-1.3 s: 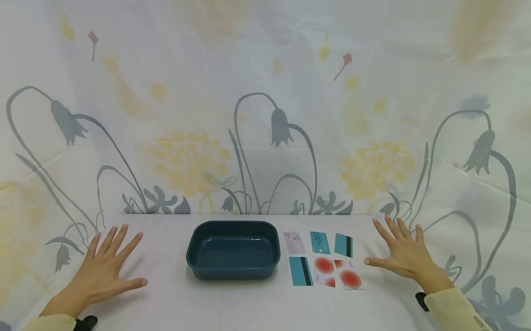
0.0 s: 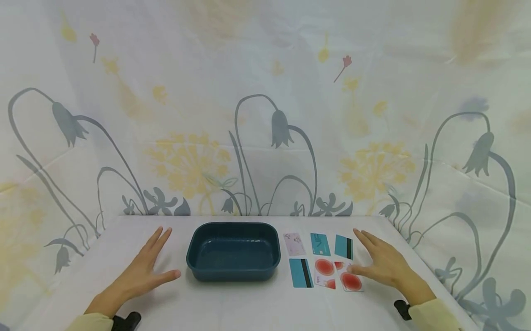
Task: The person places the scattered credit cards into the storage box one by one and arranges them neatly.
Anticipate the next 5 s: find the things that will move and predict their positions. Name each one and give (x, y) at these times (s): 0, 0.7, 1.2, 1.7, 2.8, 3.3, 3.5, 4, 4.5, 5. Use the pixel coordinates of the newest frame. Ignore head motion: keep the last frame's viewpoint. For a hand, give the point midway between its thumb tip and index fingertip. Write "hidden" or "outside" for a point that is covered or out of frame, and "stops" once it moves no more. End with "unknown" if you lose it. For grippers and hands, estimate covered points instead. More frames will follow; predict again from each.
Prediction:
left hand: (180, 248) (197, 245) (201, 247) stops
right hand: (353, 247) (341, 256) (343, 265) (343, 272) (349, 276) (355, 278) (357, 278) (359, 278) (356, 278) (357, 272)

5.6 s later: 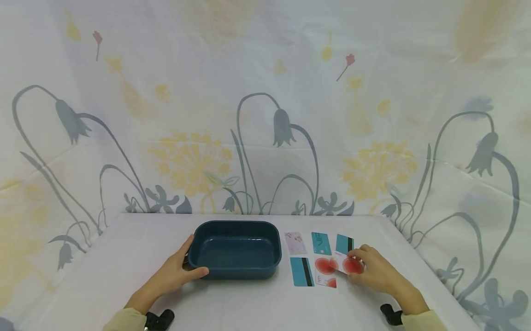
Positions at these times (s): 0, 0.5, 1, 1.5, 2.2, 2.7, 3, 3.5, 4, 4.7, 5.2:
white card with red circles: (348, 264) (333, 263) (313, 257) (290, 246) (262, 236) (244, 232) (235, 230) (229, 232) (225, 236) (222, 243) (221, 246)
right hand: (349, 266) (336, 264) (316, 258) (293, 246) (267, 237) (247, 233) (239, 232) (233, 232) (230, 237) (228, 244) (227, 247)

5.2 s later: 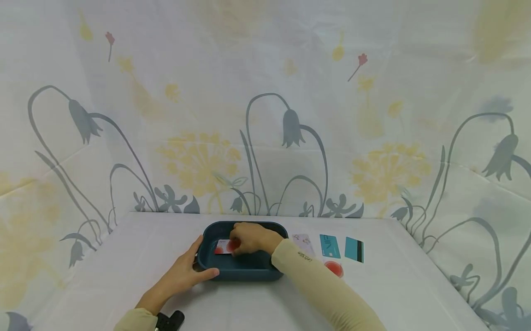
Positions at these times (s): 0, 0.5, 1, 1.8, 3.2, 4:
right hand: (234, 248) (235, 247) (234, 239) (259, 234) (323, 245) (347, 247)

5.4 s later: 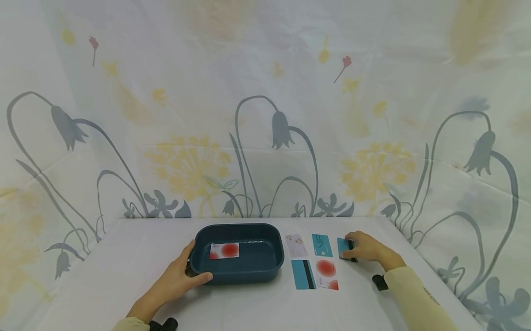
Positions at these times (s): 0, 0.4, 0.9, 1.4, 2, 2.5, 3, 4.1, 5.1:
teal card with black stripe: (347, 249) (347, 249) (346, 250) (346, 248) (346, 249) (345, 248) (345, 249) (344, 248) (337, 235)
right hand: (344, 247) (343, 248) (344, 249) (348, 250) (353, 252) (352, 252) (350, 250) (349, 250) (340, 234)

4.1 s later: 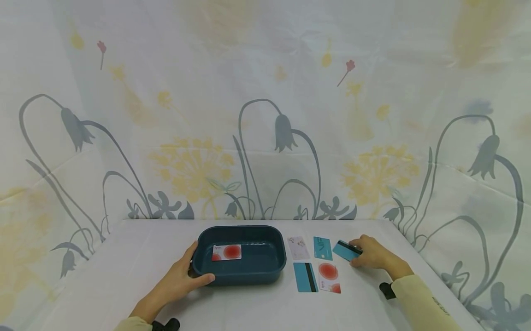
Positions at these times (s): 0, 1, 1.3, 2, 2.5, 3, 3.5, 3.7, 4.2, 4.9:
teal card with black stripe: (347, 251) (339, 237) (328, 232) (298, 231) (285, 230) (270, 236) (261, 244) (259, 245) (256, 250) (255, 252)
right hand: (351, 253) (342, 237) (331, 232) (302, 230) (288, 230) (273, 235) (264, 242) (263, 245) (260, 249) (259, 253)

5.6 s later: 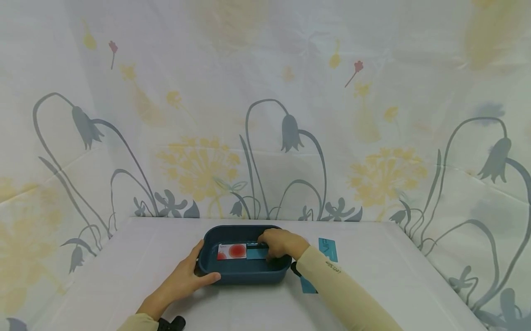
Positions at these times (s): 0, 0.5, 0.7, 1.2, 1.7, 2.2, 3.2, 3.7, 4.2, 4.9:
right hand: (265, 251) (264, 250) (264, 248) (272, 243) (286, 239) (303, 241) (323, 248) stops

